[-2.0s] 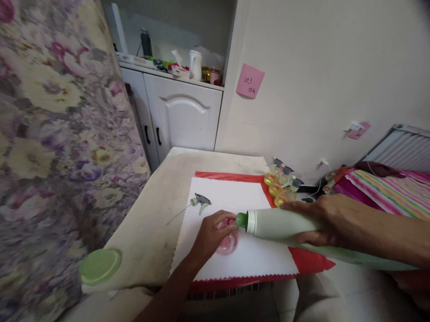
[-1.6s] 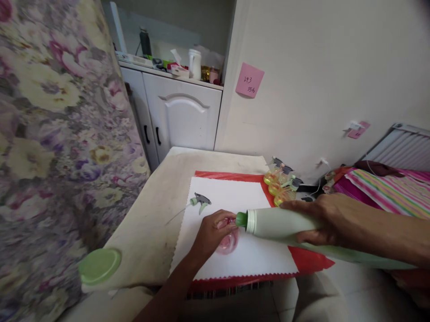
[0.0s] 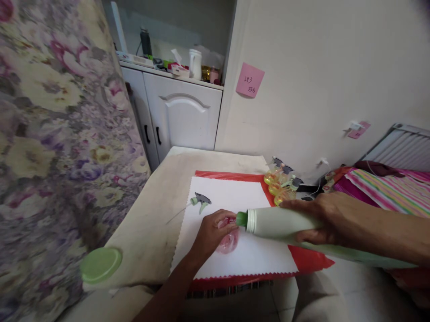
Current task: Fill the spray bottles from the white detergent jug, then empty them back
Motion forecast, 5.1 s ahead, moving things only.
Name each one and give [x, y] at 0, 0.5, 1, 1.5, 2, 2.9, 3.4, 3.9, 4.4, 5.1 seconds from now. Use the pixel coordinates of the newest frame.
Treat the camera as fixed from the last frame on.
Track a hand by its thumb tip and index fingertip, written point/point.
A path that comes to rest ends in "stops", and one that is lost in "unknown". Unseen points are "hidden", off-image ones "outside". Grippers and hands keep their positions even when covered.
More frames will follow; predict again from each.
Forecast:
right hand: [297, 233]/[282, 208] [298, 231]/[281, 206] [297, 232]/[282, 209] [299, 233]/[283, 211] [300, 235]/[284, 214] [297, 235]/[283, 214] [297, 237]/[283, 214] [296, 234]/[283, 212] [298, 236]/[283, 217] [297, 235]/[285, 216]

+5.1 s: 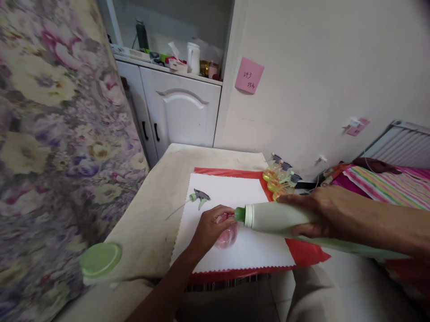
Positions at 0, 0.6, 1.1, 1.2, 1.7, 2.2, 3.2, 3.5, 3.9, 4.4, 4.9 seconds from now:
white detergent jug: [314, 226] [315, 230] [314, 241] [314, 242] [313, 253] [264, 188] [233, 176] stops
left hand: [236, 221]/[237, 215] [235, 221]/[237, 215] [236, 220]/[237, 215] [235, 220]/[237, 216] [233, 219]/[237, 214] [230, 219]/[232, 214] [227, 221]/[228, 214] [207, 204]/[212, 205] [198, 231]/[202, 217] [195, 239]/[195, 217] [193, 200]/[195, 194]
right hand: [294, 229]/[282, 211] [296, 230]/[282, 207] [295, 237]/[282, 211] [296, 238]/[283, 212] [304, 238]/[292, 213] [279, 187]/[284, 174] [248, 183]/[253, 173] [256, 222]/[256, 209] [251, 237]/[248, 223] [251, 238]/[247, 228] [250, 239]/[246, 231]

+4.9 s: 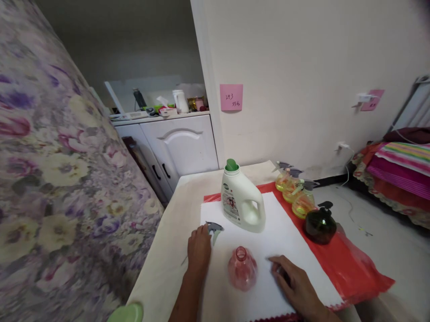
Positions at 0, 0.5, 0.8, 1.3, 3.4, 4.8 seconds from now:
pink spray bottle: [242, 269] [242, 269] [242, 269] [242, 269] hidden [249, 284]
gray and green spray nozzle with tube: [213, 229] [191, 224] [177, 233] [214, 226] [232, 247] [213, 246]
left hand: [207, 235]/[209, 226] [191, 228]/[188, 223] [191, 240]/[188, 228] [228, 226]/[220, 215] [241, 255]/[236, 236] [230, 252]/[231, 241]

